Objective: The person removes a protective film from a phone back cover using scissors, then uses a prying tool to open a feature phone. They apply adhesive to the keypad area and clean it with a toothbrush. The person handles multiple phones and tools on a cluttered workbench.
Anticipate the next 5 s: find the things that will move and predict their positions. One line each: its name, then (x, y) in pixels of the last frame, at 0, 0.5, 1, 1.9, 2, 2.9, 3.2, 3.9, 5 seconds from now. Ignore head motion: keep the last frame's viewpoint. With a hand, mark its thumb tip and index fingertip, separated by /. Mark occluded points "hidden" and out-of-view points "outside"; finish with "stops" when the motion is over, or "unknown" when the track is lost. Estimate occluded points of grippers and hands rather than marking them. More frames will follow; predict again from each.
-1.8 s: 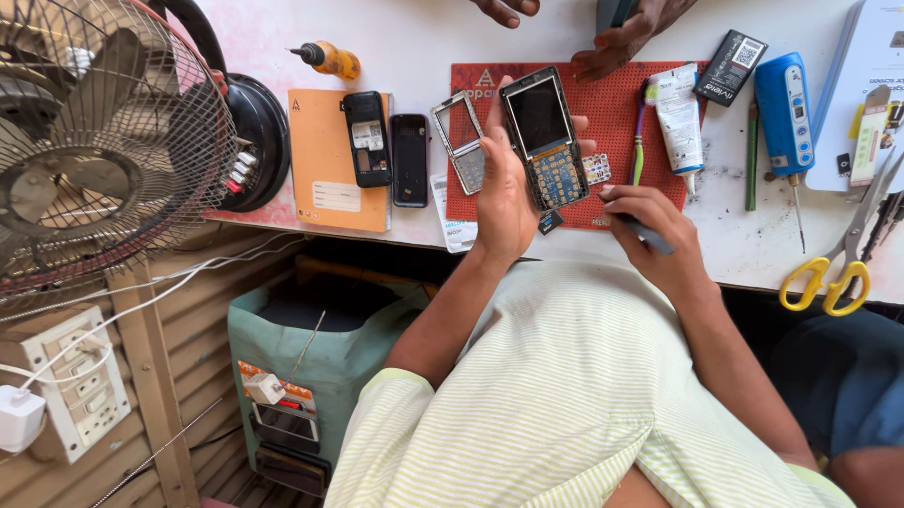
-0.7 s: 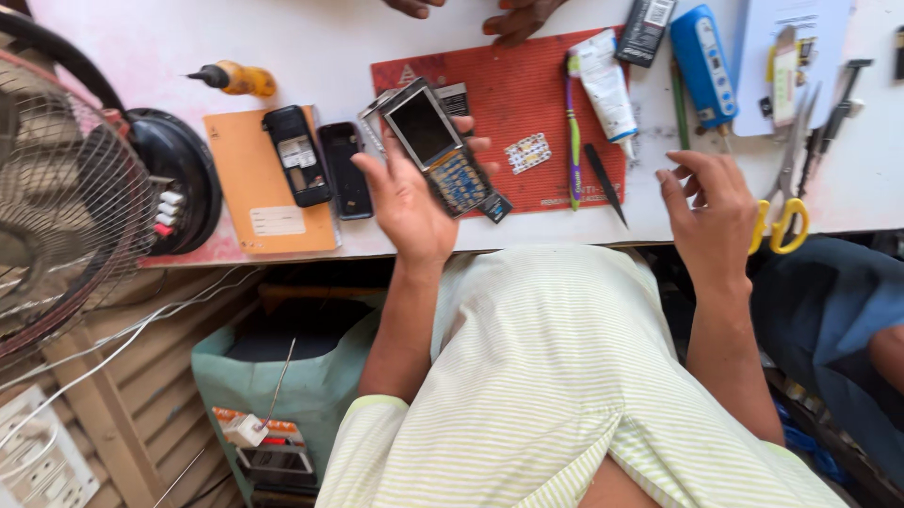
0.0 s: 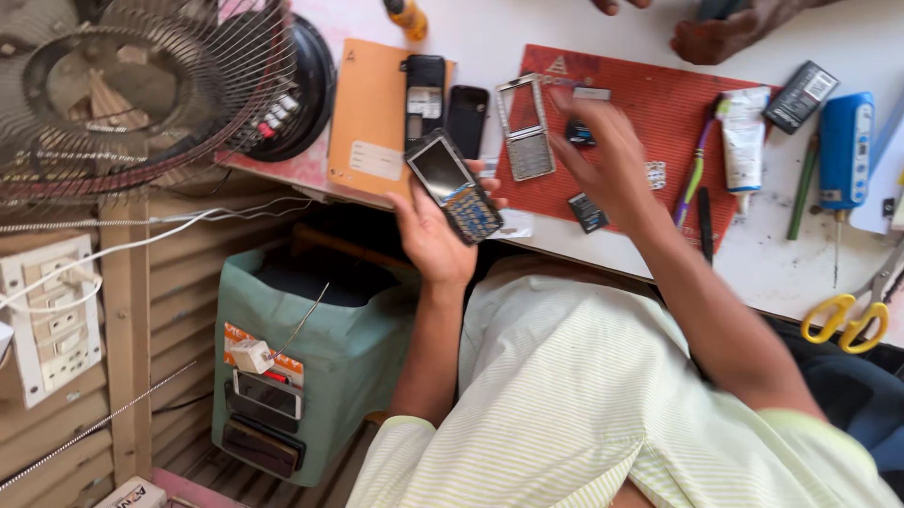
opened feature phone with blue keypad board: (455, 188) (438, 200) (532, 155) (595, 149) (595, 147) (600, 162) (605, 163) (598, 159) (512, 150)
yellow squeeze bottle with black nozzle: (407, 16) (461, 34) (810, 315) (736, 316) (736, 316) (748, 307) (765, 311) (781, 314) (699, 165)
left hand: (382, 195)/(434, 145) (373, 221)/(417, 160) (466, 163)/(525, 121) (521, 149)/(591, 109) (522, 150)/(590, 112) (528, 160)/(597, 127) (532, 161)/(603, 127) (523, 161)/(595, 126) (433, 151)/(502, 112)
right hand: (543, 137)/(552, 88) (449, 12)/outside (803, 342)/outside (688, 333)/(798, 317) (688, 331)/(800, 316) (693, 329)/(815, 307) (705, 328)/(828, 315) (720, 337)/(848, 319) (674, 167)/(736, 136)

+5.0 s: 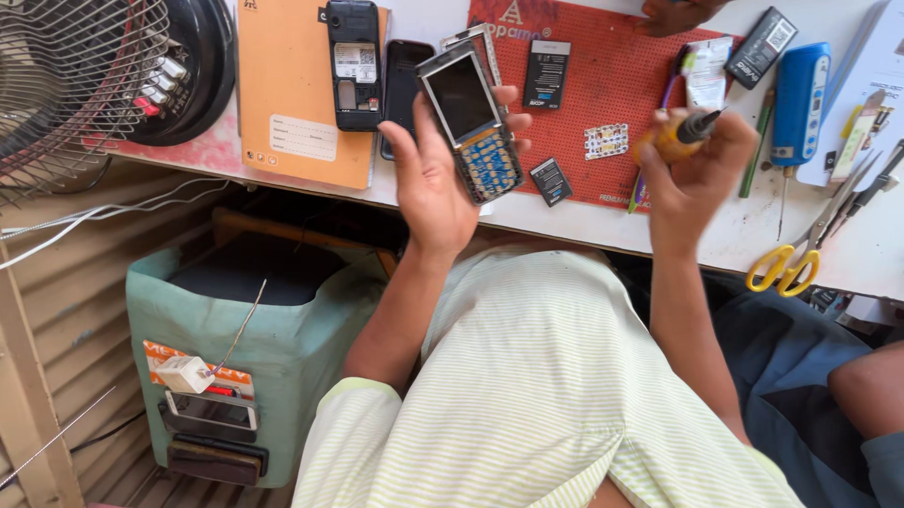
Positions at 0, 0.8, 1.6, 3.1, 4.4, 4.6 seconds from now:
opened feature phone with blue keypad board: (470, 124) (479, 126) (513, 136) (523, 145) stops
yellow squeeze bottle with black nozzle: (675, 138) (619, 89) stops
green and purple toothbrush: (658, 124) (729, 131) (569, 248) (584, 232) (607, 230) (606, 233)
left hand: (376, 130)/(454, 77) (398, 133)/(467, 92) (457, 135)/(520, 104) (470, 137)/(545, 126) (475, 122)/(556, 130) (472, 120)/(551, 124)
right hand: (640, 135)/(708, 103) (707, 183)/(722, 152) (612, 262)/(595, 237) (598, 253)/(582, 224) (608, 261)/(598, 236) (603, 258)/(597, 235)

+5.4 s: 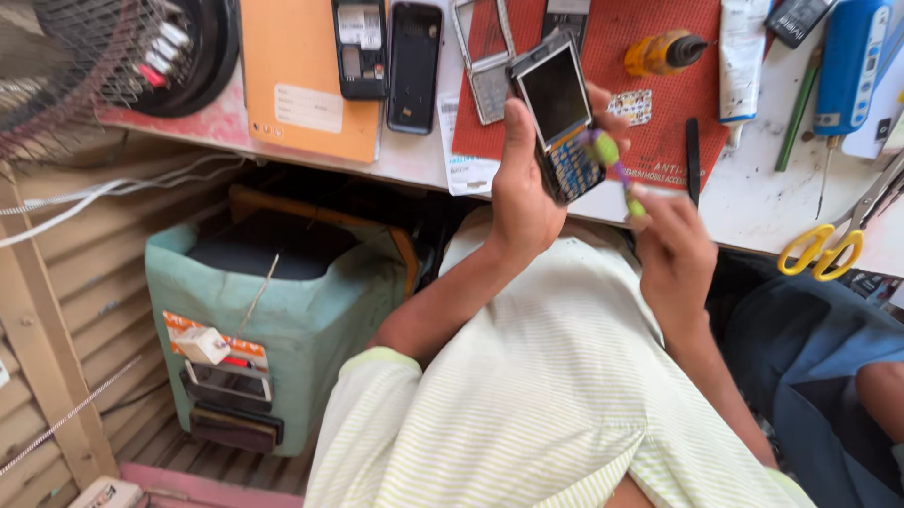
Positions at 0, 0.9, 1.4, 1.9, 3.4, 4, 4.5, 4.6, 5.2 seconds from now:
opened feature phone with blue keypad board: (558, 117) (559, 122) (553, 124) (521, 124) (489, 202) (531, 156) (543, 157) stops
yellow squeeze bottle with black nozzle: (661, 54) (661, 54) (661, 54) (661, 54) hidden (717, 283) (684, 291) (683, 291) (709, 279)
green and purple toothbrush: (633, 202) (599, 233) (635, 211) (587, 237) (693, 120) stops
left hand: (502, 106)/(592, 111) (504, 120)/(586, 111) (495, 124)/(577, 108) (458, 116)/(544, 110) (422, 208)/(511, 189) (469, 153)/(556, 143) (481, 152)/(566, 145) stops
right hand: (628, 232)/(624, 203) (621, 244)/(617, 218) (621, 233)/(618, 205) (601, 253)/(588, 225) unknown

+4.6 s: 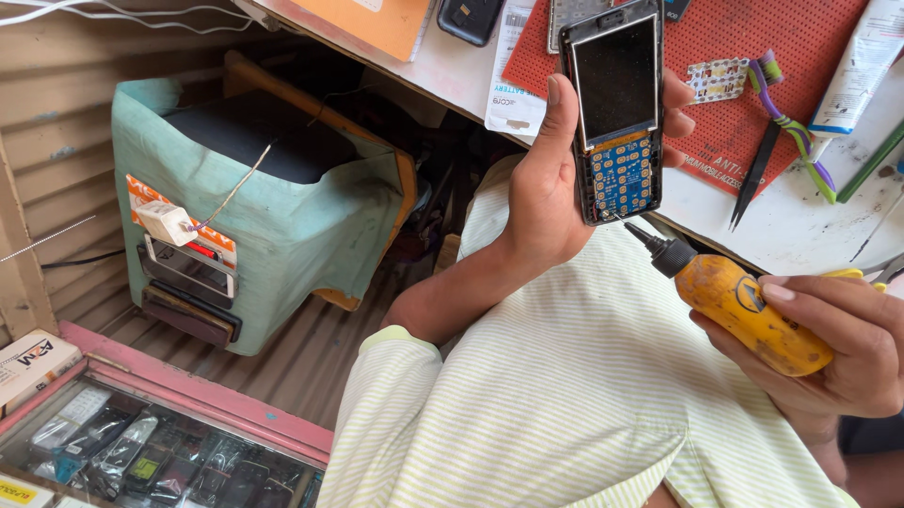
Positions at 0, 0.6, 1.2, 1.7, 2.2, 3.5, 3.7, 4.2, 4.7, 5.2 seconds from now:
opened feature phone with blue keypad board: (614, 113) (613, 109) (628, 110) (642, 111) (650, 107) (639, 47) (634, 43) (636, 51) (532, 42) (547, 44)
yellow squeeze bottle with black nozzle: (742, 308) (773, 302) (795, 284) (811, 262) (794, 256) (782, 254) (785, 256) (798, 233) (868, 24) outside
left hand: (546, 85)/(647, 104) (544, 78)/(646, 101) (558, 75)/(659, 98) (572, 77)/(674, 97) (582, 69)/(688, 74) (564, 0)/(681, 9) outside/(679, 11) (559, 3)/(678, 11) (461, 8)/outside (473, 10)/outside
right hand: (703, 315)/(791, 297) (726, 313)/(817, 286) (745, 284)/(832, 265) (745, 267)/(851, 256) (734, 254)/(825, 245) (716, 254)/(811, 234) (718, 253)/(813, 238) (732, 236)/(830, 225) (791, 50)/outside (783, 64)/(861, 3)

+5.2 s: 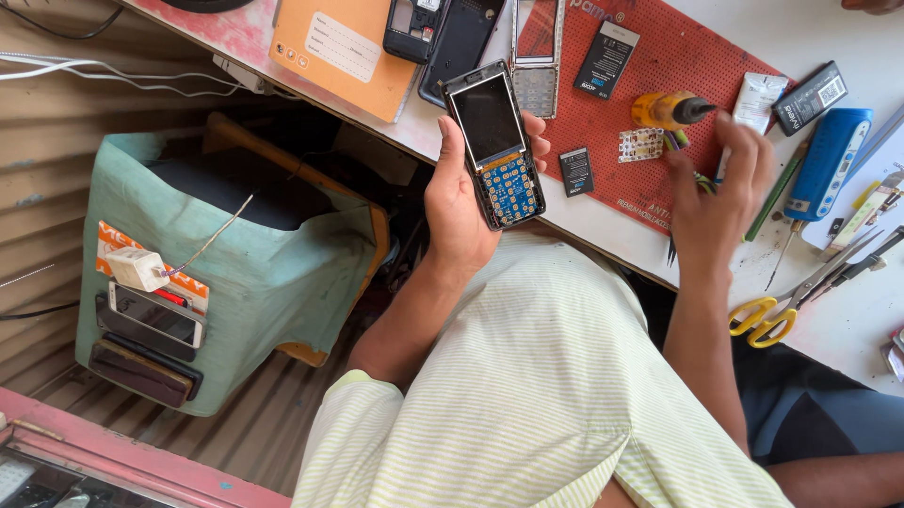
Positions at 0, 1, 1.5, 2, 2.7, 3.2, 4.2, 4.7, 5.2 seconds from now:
opened feature phone with blue keypad board: (494, 145) (523, 136) (508, 133) (536, 126) (550, 134) (551, 146) (556, 140) (559, 140) (552, 140)
green and purple toothbrush: (702, 181) (752, 239) (582, 253) (615, 234) (584, 251) (610, 242) (581, 257) (624, 228) (585, 260)
left hand: (437, 121)/(519, 113) (464, 114)/(545, 112) (449, 98)/(531, 99) (476, 100)/(573, 96) (486, 120)/(582, 125) (491, 128)/(587, 122) (504, 129)/(581, 116) (510, 126)/(585, 118) (494, 119)/(581, 124)
right hand: (671, 158)/(712, 121) (731, 240)/(759, 233) (579, 277)/(588, 249) (617, 272)/(611, 241) (604, 264)/(601, 251) (601, 263)/(608, 238) (598, 259)/(602, 244) (599, 262)/(609, 248) (597, 265)/(603, 254)

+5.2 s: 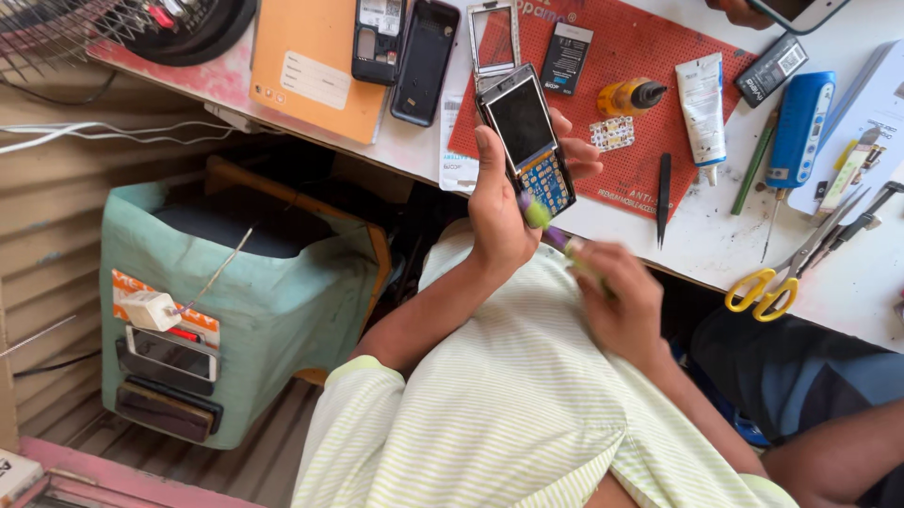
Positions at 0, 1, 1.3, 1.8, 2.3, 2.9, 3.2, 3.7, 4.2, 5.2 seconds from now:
green and purple toothbrush: (578, 254) (601, 247) (580, 255) (615, 234) (602, 248) (607, 231) (580, 254) (608, 227) (588, 246) (591, 247)
left hand: (470, 132)/(552, 126) (472, 123)/(555, 126) (474, 123)/(558, 129) (478, 125)/(564, 131) (484, 131)/(573, 134) (495, 143)/(552, 120) (495, 142)/(554, 119) (498, 140)/(553, 123) (490, 139)/(563, 131) (465, 129)/(545, 129)

